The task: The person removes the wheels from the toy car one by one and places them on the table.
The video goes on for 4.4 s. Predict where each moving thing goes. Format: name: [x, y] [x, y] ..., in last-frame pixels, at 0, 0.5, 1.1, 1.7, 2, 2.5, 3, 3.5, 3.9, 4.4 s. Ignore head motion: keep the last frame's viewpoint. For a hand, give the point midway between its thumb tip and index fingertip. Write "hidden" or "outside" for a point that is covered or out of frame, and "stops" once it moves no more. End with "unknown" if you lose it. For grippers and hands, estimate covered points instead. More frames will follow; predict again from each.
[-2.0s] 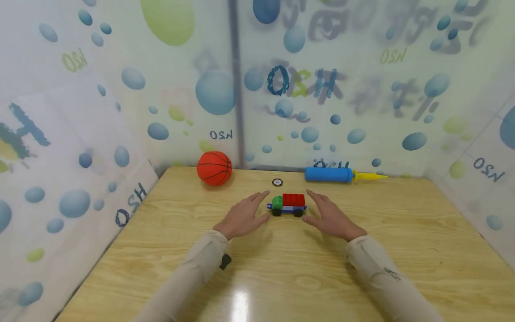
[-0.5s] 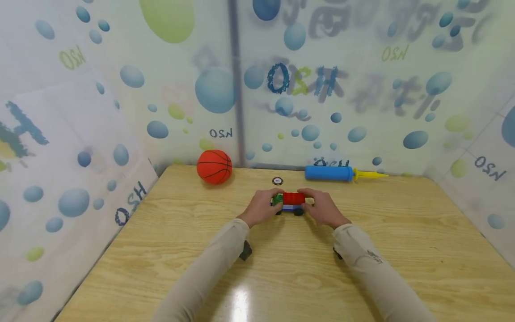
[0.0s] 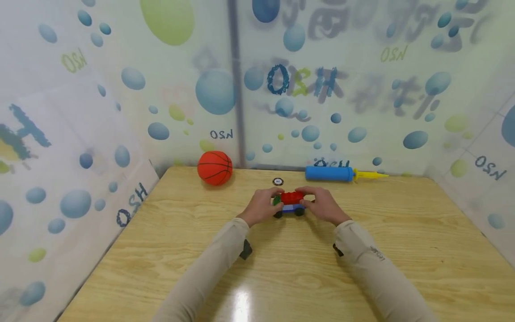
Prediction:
red, green and blue toy car: [288, 203] [289, 202] [291, 204] [288, 201] [284, 200] [283, 200] [284, 204] [283, 205] [282, 204] [277, 198]
black toy wheel: [299, 212] [302, 208] [306, 203] [302, 197] [297, 194] [296, 193] [297, 196] [296, 198] [297, 200] [311, 196]
black toy wheel: [278, 214] [279, 217] [289, 222] [289, 218] [285, 215] [286, 215] [286, 219] [285, 220] [283, 219] [278, 213]
left hand: [280, 198] [287, 196] [292, 193] [290, 189] [283, 186] [283, 187] [285, 191] [286, 192] [285, 192] [277, 186]
right hand: [294, 196] [291, 190] [291, 185] [291, 182] [295, 185] [287, 192] [285, 197] [286, 199] [286, 201] [302, 197]

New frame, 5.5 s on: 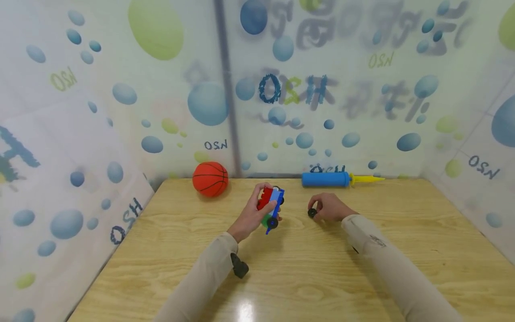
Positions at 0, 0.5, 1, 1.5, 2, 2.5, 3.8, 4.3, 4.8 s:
red, green and blue toy car: [270, 207] [269, 206] [269, 205] [269, 205] [270, 202] [270, 199] [272, 204] [269, 202] [261, 200]
black toy wheel: [273, 223] [272, 221] [272, 220] [273, 219] [275, 214] [276, 211] [276, 216] [279, 220] [310, 215]
black toy wheel: [282, 200] [281, 199] [279, 197] [279, 196] [279, 193] [279, 191] hidden hidden [272, 194]
left hand: [270, 193] [268, 193] [266, 191] [265, 190] [265, 187] [265, 183] [270, 189] [271, 189] [260, 184]
right hand: [307, 215] [305, 215] [305, 215] [301, 206] [287, 207] [274, 211] [266, 221] [268, 225] [303, 219]

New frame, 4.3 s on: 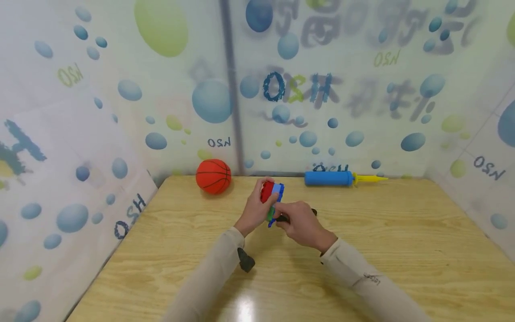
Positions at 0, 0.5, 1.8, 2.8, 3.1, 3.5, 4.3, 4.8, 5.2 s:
black toy wheel: [282, 218] [312, 213] [325, 212] [322, 212] [323, 212] [322, 212] hidden hidden hidden
black toy wheel: hidden [268, 215] [268, 219] [272, 221] [274, 220] [278, 220] hidden hidden hidden
black toy wheel: hidden [275, 192] [275, 196] [281, 197] [282, 197] [285, 196] hidden hidden hidden
left hand: [274, 187] [264, 182] [263, 187] [269, 189] [270, 188] [271, 187] stops
right hand: [271, 223] [305, 217] [319, 215] [316, 214] [318, 213] [315, 214] [290, 206] [279, 210] [275, 212]

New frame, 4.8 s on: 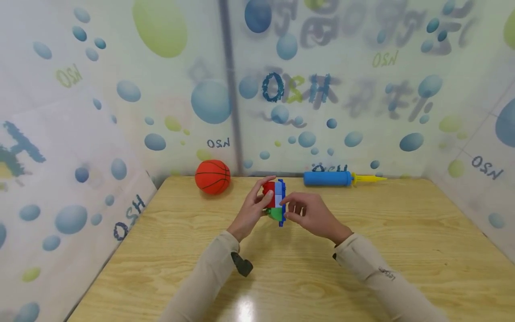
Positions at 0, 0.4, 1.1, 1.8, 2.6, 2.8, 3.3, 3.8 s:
red, green and blue toy car: [275, 201] [277, 200] [280, 198] [281, 208] [284, 215] [286, 216] [283, 221] [285, 221]
black toy wheel: hidden hidden hidden hidden [293, 221] [297, 219] [296, 210] [298, 208]
black toy wheel: hidden hidden hidden hidden [277, 233] [278, 235] [284, 237] [288, 236]
left hand: [269, 183] [270, 184] [272, 184] [273, 191] [281, 211] [283, 212] [287, 207] [287, 206]
right hand: [278, 210] [275, 212] [275, 215] [281, 217] [293, 205] [292, 204] [298, 197] [296, 204]

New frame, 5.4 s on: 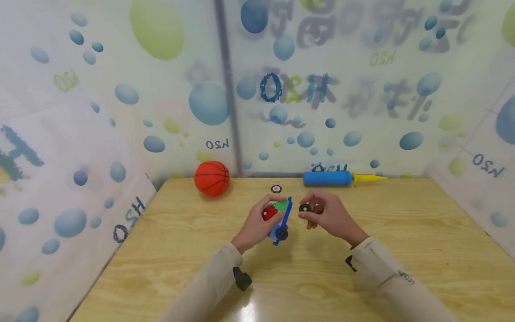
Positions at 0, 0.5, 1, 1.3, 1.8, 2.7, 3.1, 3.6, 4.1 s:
black toy wheel: [305, 208] [331, 214] stops
black toy wheel: [282, 233] [281, 232] [282, 234] [284, 234] [285, 232] [283, 224] stops
left hand: [282, 206] [279, 204] [281, 205] [282, 205] [283, 204] [278, 198] stops
right hand: [295, 213] [324, 216] [327, 214] [327, 214] [325, 213] [293, 216] [280, 221] [273, 224] [272, 226]

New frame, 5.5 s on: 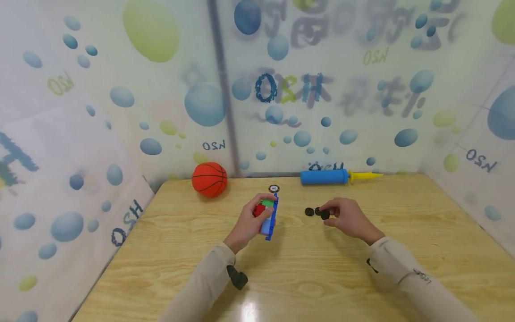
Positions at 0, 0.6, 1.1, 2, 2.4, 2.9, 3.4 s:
red, green and blue toy car: [267, 217] [268, 219] [270, 220] [275, 223] [276, 222] [280, 224] [283, 228]
black toy wheel: [325, 215] [337, 212] stops
left hand: [270, 203] [272, 204] [273, 206] [280, 209] [283, 207] [285, 205] [290, 212]
right hand: [317, 218] [329, 213] [332, 210] [333, 211] [329, 201] [299, 203] [280, 221]

